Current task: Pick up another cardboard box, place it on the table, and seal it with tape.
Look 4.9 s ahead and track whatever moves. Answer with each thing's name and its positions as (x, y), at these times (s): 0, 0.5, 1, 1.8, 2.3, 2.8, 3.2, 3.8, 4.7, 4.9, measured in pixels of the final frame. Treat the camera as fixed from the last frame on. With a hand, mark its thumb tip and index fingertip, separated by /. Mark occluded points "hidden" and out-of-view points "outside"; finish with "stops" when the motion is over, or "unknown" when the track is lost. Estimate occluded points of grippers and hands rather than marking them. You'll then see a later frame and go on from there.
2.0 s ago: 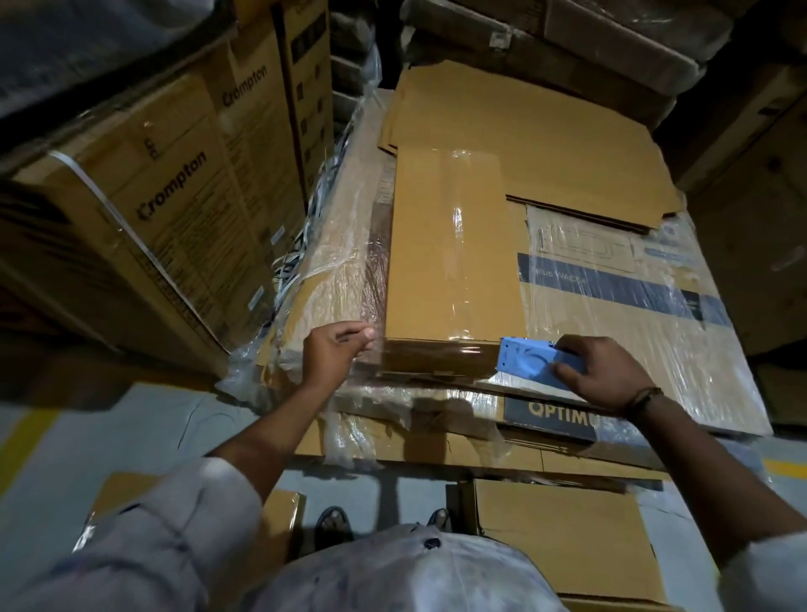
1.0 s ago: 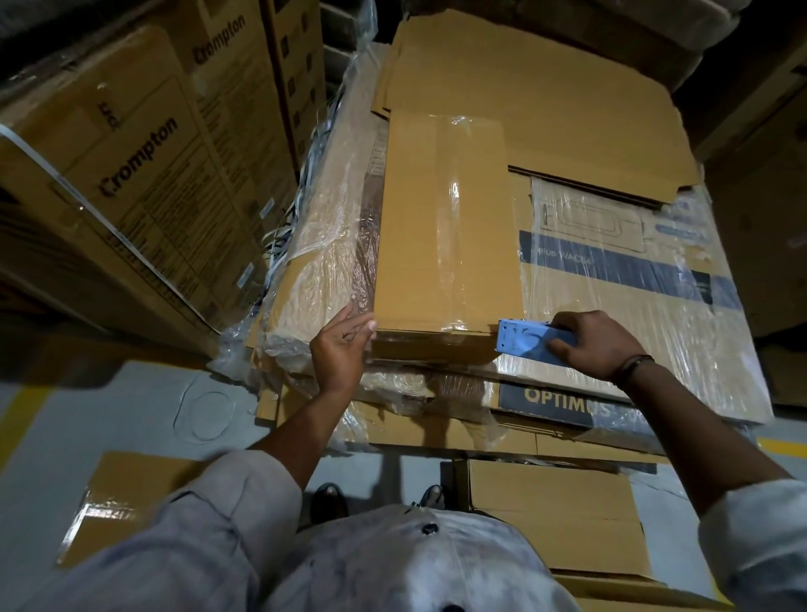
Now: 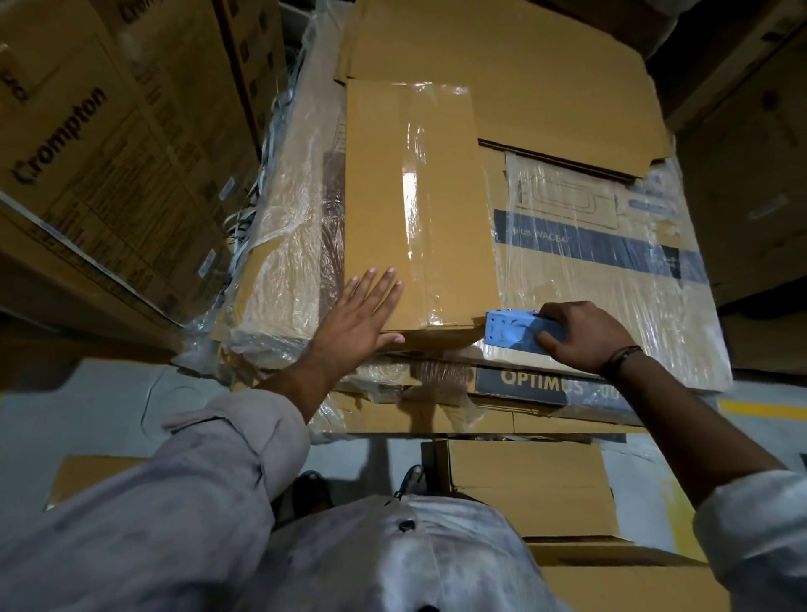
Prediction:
brown cardboard box: (419, 208) (419, 208) (419, 208) (424, 203) (423, 202) (431, 202) (429, 204) (420, 207) (412, 212) (376, 228)
blue tape dispenser: (521, 331) (534, 336) (538, 334) (516, 329) (540, 328) (538, 316) (532, 308) (537, 314) stops
left hand: (403, 336)/(395, 280) (403, 336)/(395, 281) (401, 337)/(395, 281) (466, 327)/(455, 272) (467, 331)/(463, 276) (463, 333)/(458, 280) (398, 322)/(371, 276) (335, 301)/(347, 321) (345, 289)/(328, 281) (313, 314)/(296, 307)
right hand: (539, 333)/(543, 322) (550, 339)/(555, 331) (560, 334)/(559, 323) (529, 322)/(537, 319) (554, 330)/(568, 334) (548, 334)/(556, 327) (550, 307)/(555, 302) (506, 311)/(474, 329) (472, 292)/(464, 318) (446, 305)/(436, 320)

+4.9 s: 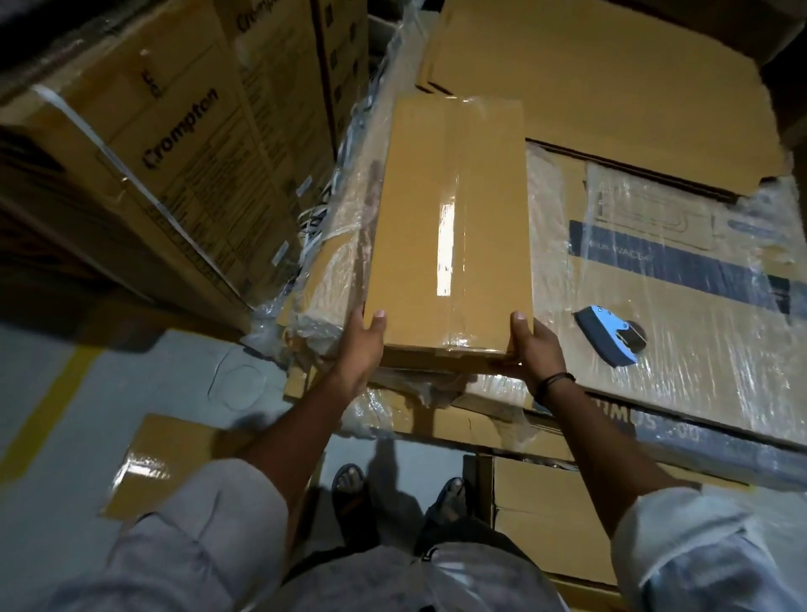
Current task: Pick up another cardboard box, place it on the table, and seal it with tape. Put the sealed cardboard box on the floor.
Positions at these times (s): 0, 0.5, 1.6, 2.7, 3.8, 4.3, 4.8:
brown cardboard box: (451, 227) (217, 377) outside hidden hidden hidden hidden
brown cardboard box: (586, 601) (586, 601) (586, 601) (586, 601) outside (658, 490) (562, 379)
left hand: (381, 306)/(364, 299) (232, 539)/(218, 526) outside (511, 511)/(511, 489) (624, 599)/(606, 545) unknown
right hand: (517, 311)/(504, 326) (350, 410)/(351, 410) (255, 587)/(252, 579) (533, 558)/(529, 549) outside unknown

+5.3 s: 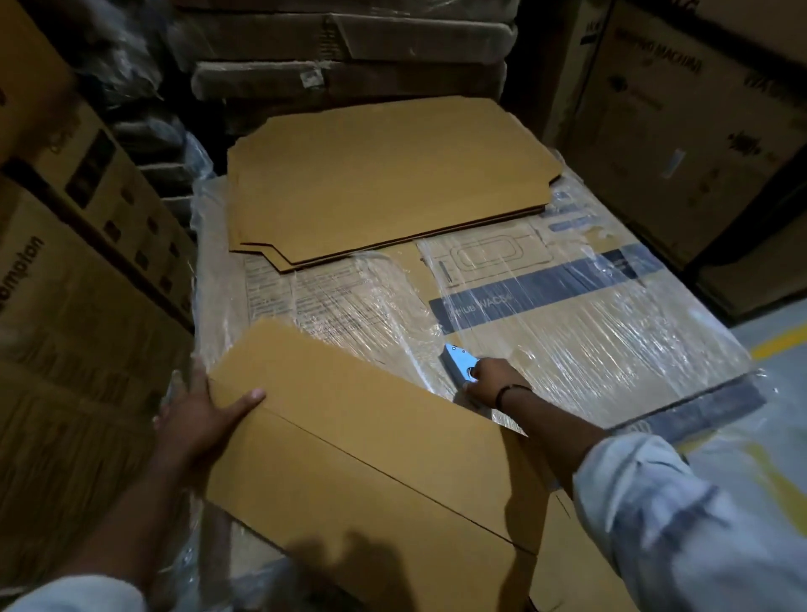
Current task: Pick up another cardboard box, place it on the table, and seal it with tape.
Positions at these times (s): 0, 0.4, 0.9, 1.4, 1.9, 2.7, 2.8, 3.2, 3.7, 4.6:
blue tape dispenser: (464, 368) (464, 368) (487, 319) (443, 408) (444, 404) (421, 426) (421, 424) (425, 414) stops
brown cardboard box: (372, 467) (387, 473) (477, 455) (476, 460) (467, 456) (467, 456) (467, 456) (467, 456) (467, 456) (475, 456)
left hand: (264, 389)/(192, 354) (265, 405)/(215, 399) (342, 457)/(282, 477) (324, 473)/(301, 441) (372, 464)/(377, 421) (334, 470)/(339, 469) (330, 468)/(335, 470) (291, 472)/(295, 472) (282, 472)/(285, 473) (314, 455)/(323, 445)
right hand: (469, 385)/(477, 379) (467, 376)/(473, 372) (499, 342)/(496, 330) (453, 468)/(429, 449) (454, 470)/(428, 447) (387, 459)/(395, 449) (387, 455)/(393, 447) (383, 449)/(395, 445) (379, 448)/(391, 437) (387, 447)/(405, 444)

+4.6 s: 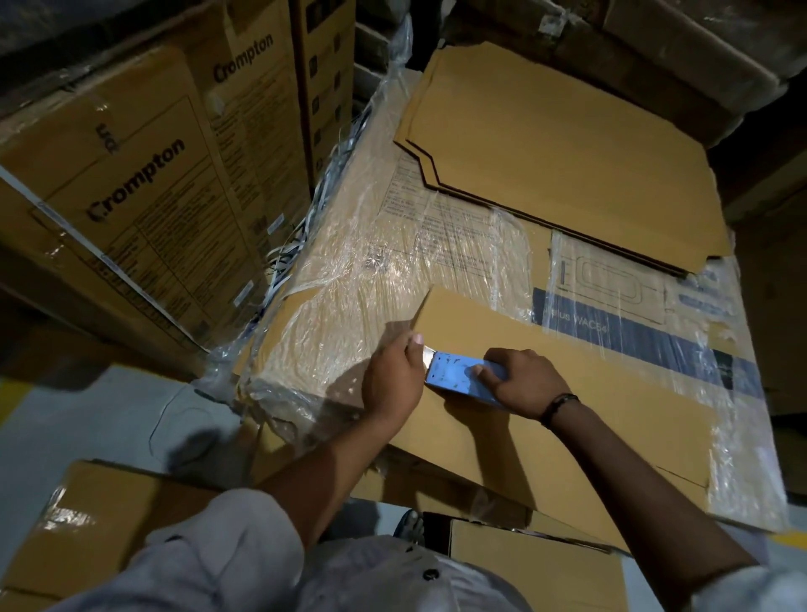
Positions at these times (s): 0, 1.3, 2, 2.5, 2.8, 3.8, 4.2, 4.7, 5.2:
blue tape dispenser: (464, 376) (449, 337) (472, 313) (497, 425) (517, 576) outside outside outside outside
brown cardboard box: (549, 416) (494, 438) (478, 424) (471, 416) (465, 418) (459, 429) (460, 425) stops
left hand: (416, 335)/(419, 333) (391, 338)/(343, 323) (471, 262)/(469, 260) (473, 265)/(467, 268) (474, 268)/(465, 272) (476, 275)/(459, 275) (477, 275)/(460, 276) (476, 274)/(458, 276) (482, 276)/(472, 267)
right hand: (474, 366)/(485, 374) (463, 330)/(471, 352) (485, 306)/(485, 331) (513, 430)/(515, 462) (535, 589)/(526, 606) outside outside outside outside

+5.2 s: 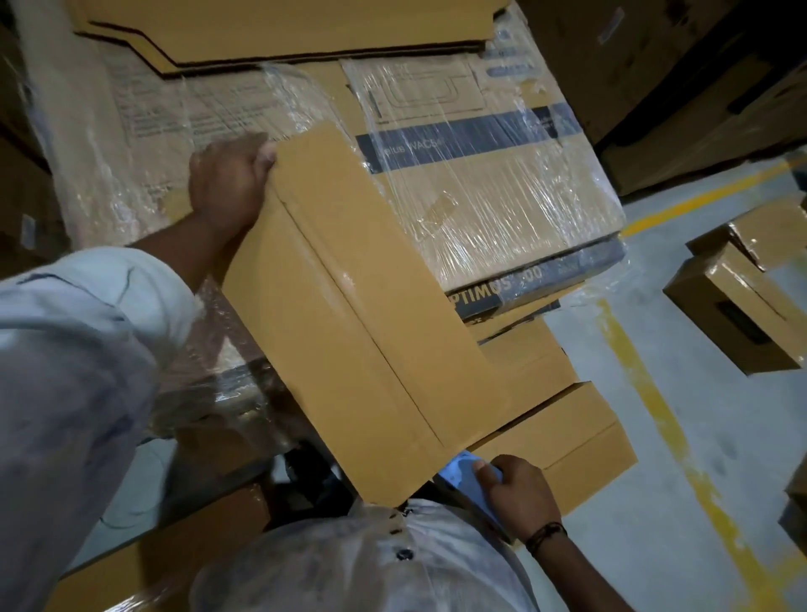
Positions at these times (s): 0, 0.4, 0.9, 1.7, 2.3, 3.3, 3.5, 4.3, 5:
blue tape dispenser: (468, 480) (395, 357) (375, 341) (393, 369) (355, 397) (376, 301) (363, 287) (342, 289) (341, 288)
brown cardboard box: (353, 309) (270, 205) (253, 182) (221, 171) stops
left hand: (272, 149)/(260, 146) (371, 262)/(333, 219) (368, 295)/(350, 245) (318, 327)/(340, 314) (300, 382)/(314, 370) (193, 342)/(79, 324) (191, 334)/(77, 320) (194, 343)/(108, 321) (262, 327)/(271, 282)
right hand: (480, 461)/(498, 492) (410, 348)/(417, 370) (388, 318)/(395, 334) (412, 361)/(409, 367) (370, 381)/(373, 395) (384, 281)/(399, 288) (364, 270)/(382, 276) (344, 271)/(365, 270) (340, 268)/(365, 270)

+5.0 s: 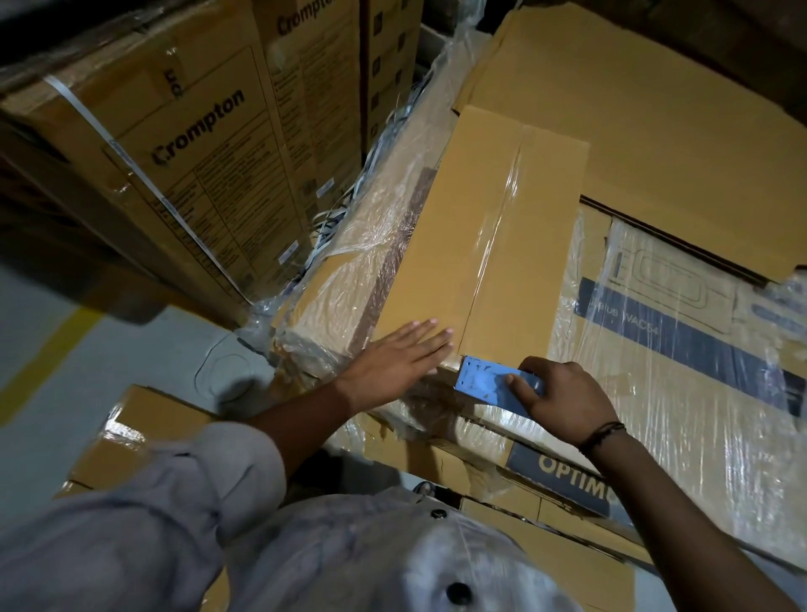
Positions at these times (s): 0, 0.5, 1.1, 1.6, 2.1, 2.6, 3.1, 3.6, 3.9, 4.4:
blue tape dispenser: (497, 385) (497, 393) (610, 444) (586, 418) (565, 407) (553, 429) (590, 406) (563, 313) (546, 328) (532, 272)
brown cardboard box: (492, 240) (492, 241) (492, 247) (494, 250) (493, 242) (494, 246) (461, 272) (437, 262) (448, 245) (471, 236)
left hand: (415, 360)/(449, 337) (410, 358)/(421, 312) (410, 358)/(421, 312) (412, 357)/(421, 311) (555, 392)/(550, 339) (537, 397)/(545, 342) (295, 328)/(327, 291) (424, 292)/(377, 325) (420, 261)/(370, 267) (428, 207)/(407, 177)
right hand: (510, 372)/(525, 388) (512, 386)/(525, 393) (634, 442)/(640, 448) (600, 419)/(608, 413) (575, 402)/(587, 404) (563, 418)/(576, 429) (613, 410)/(606, 423) (568, 325)/(572, 322) (556, 346)/(562, 334) (539, 296)/(541, 278)

